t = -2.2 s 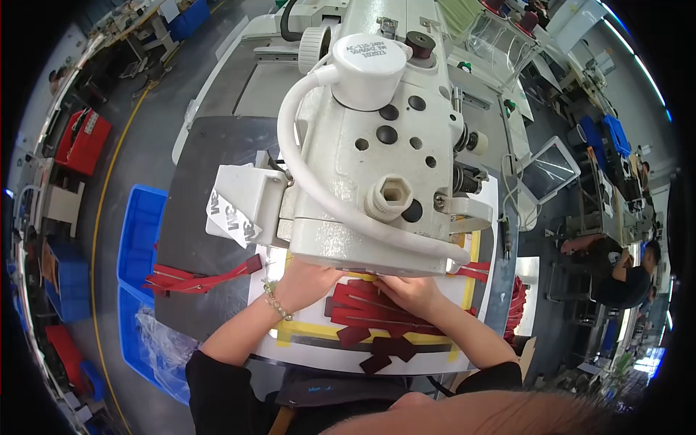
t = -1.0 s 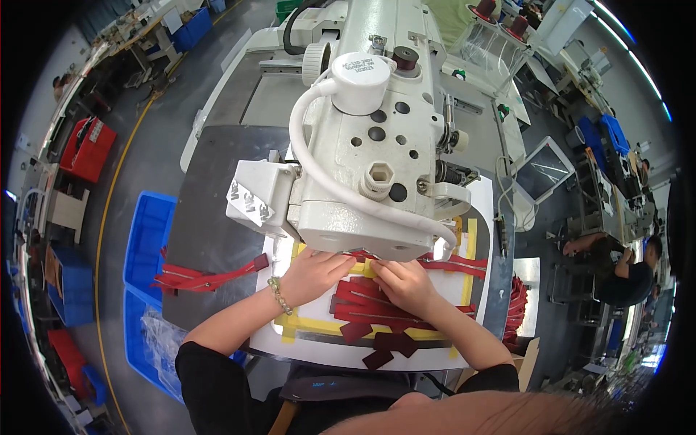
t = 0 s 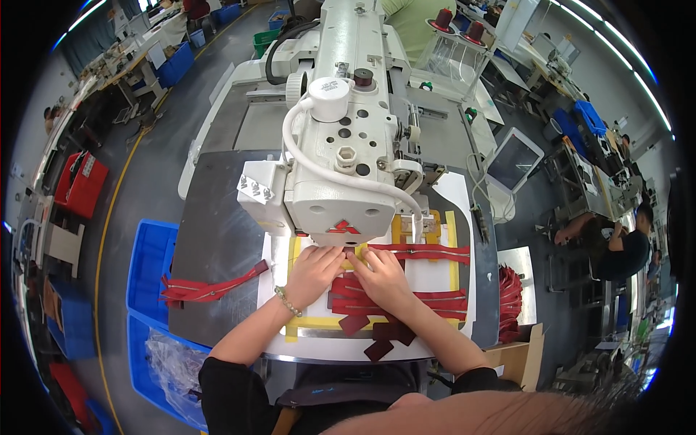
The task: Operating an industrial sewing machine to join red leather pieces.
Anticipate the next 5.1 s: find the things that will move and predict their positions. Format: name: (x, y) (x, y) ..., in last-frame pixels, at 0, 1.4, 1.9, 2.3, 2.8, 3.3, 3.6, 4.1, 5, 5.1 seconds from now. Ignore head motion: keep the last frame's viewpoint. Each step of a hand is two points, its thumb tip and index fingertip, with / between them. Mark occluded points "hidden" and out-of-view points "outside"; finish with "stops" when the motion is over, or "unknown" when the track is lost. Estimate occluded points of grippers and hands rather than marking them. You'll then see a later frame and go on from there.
left hand: (342, 273)/(344, 256) (332, 269)/(341, 249) (332, 269)/(340, 250) (332, 269)/(341, 249) (334, 267)/(341, 249) (331, 267)/(339, 248) (330, 268)/(338, 248) (321, 255)/(319, 237) (330, 259)/(323, 243) (332, 259)/(322, 243)

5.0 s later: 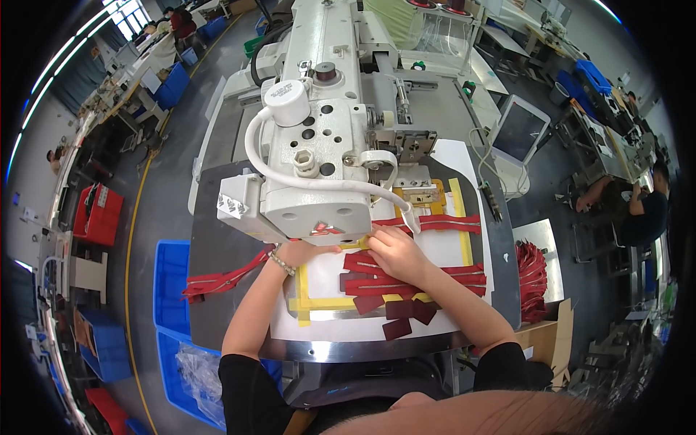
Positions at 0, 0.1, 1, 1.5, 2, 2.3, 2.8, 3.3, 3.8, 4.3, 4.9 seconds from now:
red zipper with leather end tab: (426, 223) (424, 224) (418, 240) (426, 237) (428, 234) (423, 239) (396, 268) (311, 305) (319, 323) (336, 316) (268, 303)
left hand: (339, 254)/(331, 239) (340, 254)/(330, 239) (344, 270)/(334, 244) (341, 270)/(336, 248) (343, 268)/(339, 247) (342, 267)/(335, 246) (331, 259)/(330, 260) (292, 263)/(315, 262) (339, 304)/(343, 269) (340, 300)/(343, 257) (256, 258)/(250, 233)
right hand: (372, 253)/(372, 244) (373, 256)/(374, 247) (373, 219)/(377, 206) (373, 248)/(380, 239) (371, 241)/(371, 236) (361, 246)/(362, 241) (393, 273)/(401, 279) (327, 340)/(294, 303) (356, 303)/(354, 304) (350, 268)/(354, 278) (411, 277)/(407, 262)

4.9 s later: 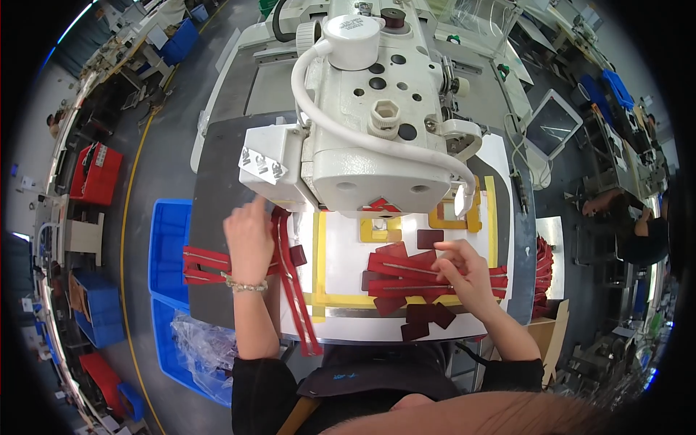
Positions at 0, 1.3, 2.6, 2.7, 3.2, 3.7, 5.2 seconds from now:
small dark red leather piece: (419, 314) (417, 324) (400, 311) (400, 309) (399, 302) (399, 301) (396, 308)
left hand: (267, 227)/(262, 198) (408, 329)/(412, 327) (402, 316)/(392, 316) (402, 314)/(392, 315) (399, 307)/(387, 309) (401, 305)/(388, 304) (391, 312)/(377, 311)
right hand: (440, 264)/(438, 247) (429, 342)/(434, 333) (401, 321)/(403, 309) (401, 320)/(402, 312) (400, 313)/(401, 307) (402, 311)/(403, 307) (398, 322)/(405, 318)

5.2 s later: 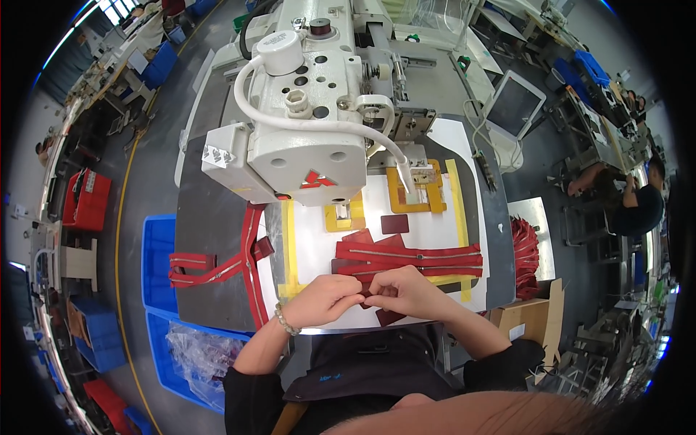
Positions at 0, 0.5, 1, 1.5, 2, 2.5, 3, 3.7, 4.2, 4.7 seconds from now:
small dark red leather piece: (365, 291) (336, 234) (335, 240) (345, 214) (346, 214) (345, 213) (341, 216) (343, 215) (343, 215) hidden
red zipper: (408, 254) (408, 254) (408, 254) (408, 254) (408, 254) (408, 254) (408, 254) (408, 254) (410, 252) (412, 205)
left hand: (361, 295)/(348, 296) (336, 240)/(329, 254) (332, 238)/(328, 247) (336, 237)/(333, 225) (331, 238)/(338, 217) (331, 235)/(339, 220) (330, 239)/(331, 225) (357, 265)/(354, 252) (354, 260)/(359, 252) (357, 236)/(359, 219)
right hand: (369, 304)/(376, 301) (339, 237)/(345, 244) (336, 244)/(343, 250) (346, 211)/(354, 220) (346, 210)/(352, 217) (356, 220)/(361, 214) (372, 231)/(355, 220) (415, 247)/(409, 232) (449, 258)/(454, 252) (458, 211)/(455, 200)

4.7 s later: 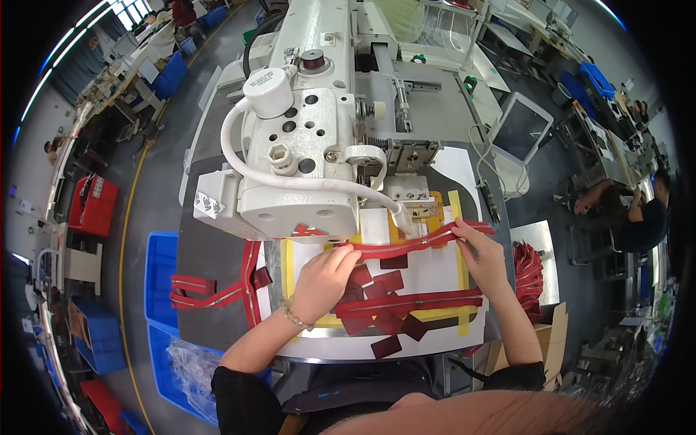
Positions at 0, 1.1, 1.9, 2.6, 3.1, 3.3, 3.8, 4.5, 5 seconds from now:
red zipper: (409, 246) (420, 236) (448, 232) (448, 230) (464, 226) (465, 223) (458, 219) (449, 226) (447, 230)
left hand: (355, 270)/(357, 254) (356, 295)/(357, 271) (356, 303)/(356, 272) (358, 310)/(360, 278) (355, 320)/(354, 294) (356, 315)/(354, 291) (362, 312)/(359, 288) (332, 273)/(332, 260) (334, 276)/(336, 262)
right hand: (458, 246)/(456, 234) (374, 231)/(369, 219) (403, 264)/(384, 252) (399, 262)/(381, 251) (395, 269)/(382, 256) (397, 268)/(383, 255) (382, 268)/(365, 255) (378, 273)/(370, 262) (367, 269)/(367, 260)

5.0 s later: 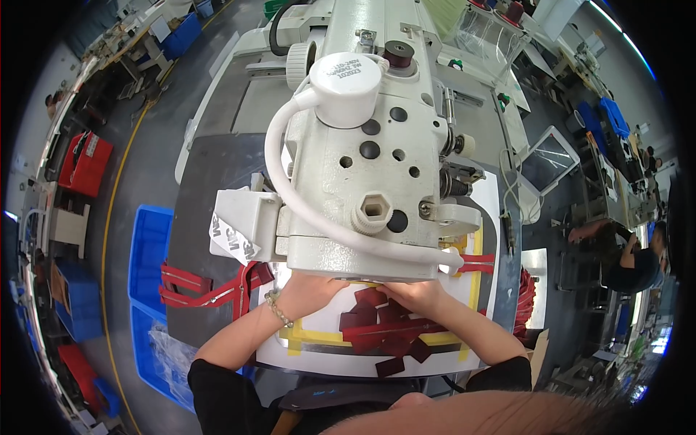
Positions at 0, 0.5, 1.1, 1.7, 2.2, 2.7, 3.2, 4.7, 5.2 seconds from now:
red zipper: (472, 263) (456, 262) (439, 261) (439, 259) (439, 259) (438, 258) (436, 250) (435, 259) (437, 258)
left hand: (344, 288)/(348, 274) (345, 287)/(354, 274) (339, 281)/(344, 258) (341, 286)/(351, 264) (337, 281)/(351, 264) (336, 279)/(347, 263) (331, 270)/(334, 248) (339, 281)/(324, 248) (342, 281)/(333, 251)
right hand: (382, 287)/(384, 279) (380, 287)/(377, 277) (370, 286)/(368, 266) (369, 284)/(368, 264) (369, 286)/(368, 264) (368, 285)/(365, 264) (374, 276)/(373, 270) (382, 285)/(380, 281) (382, 225)/(394, 202)

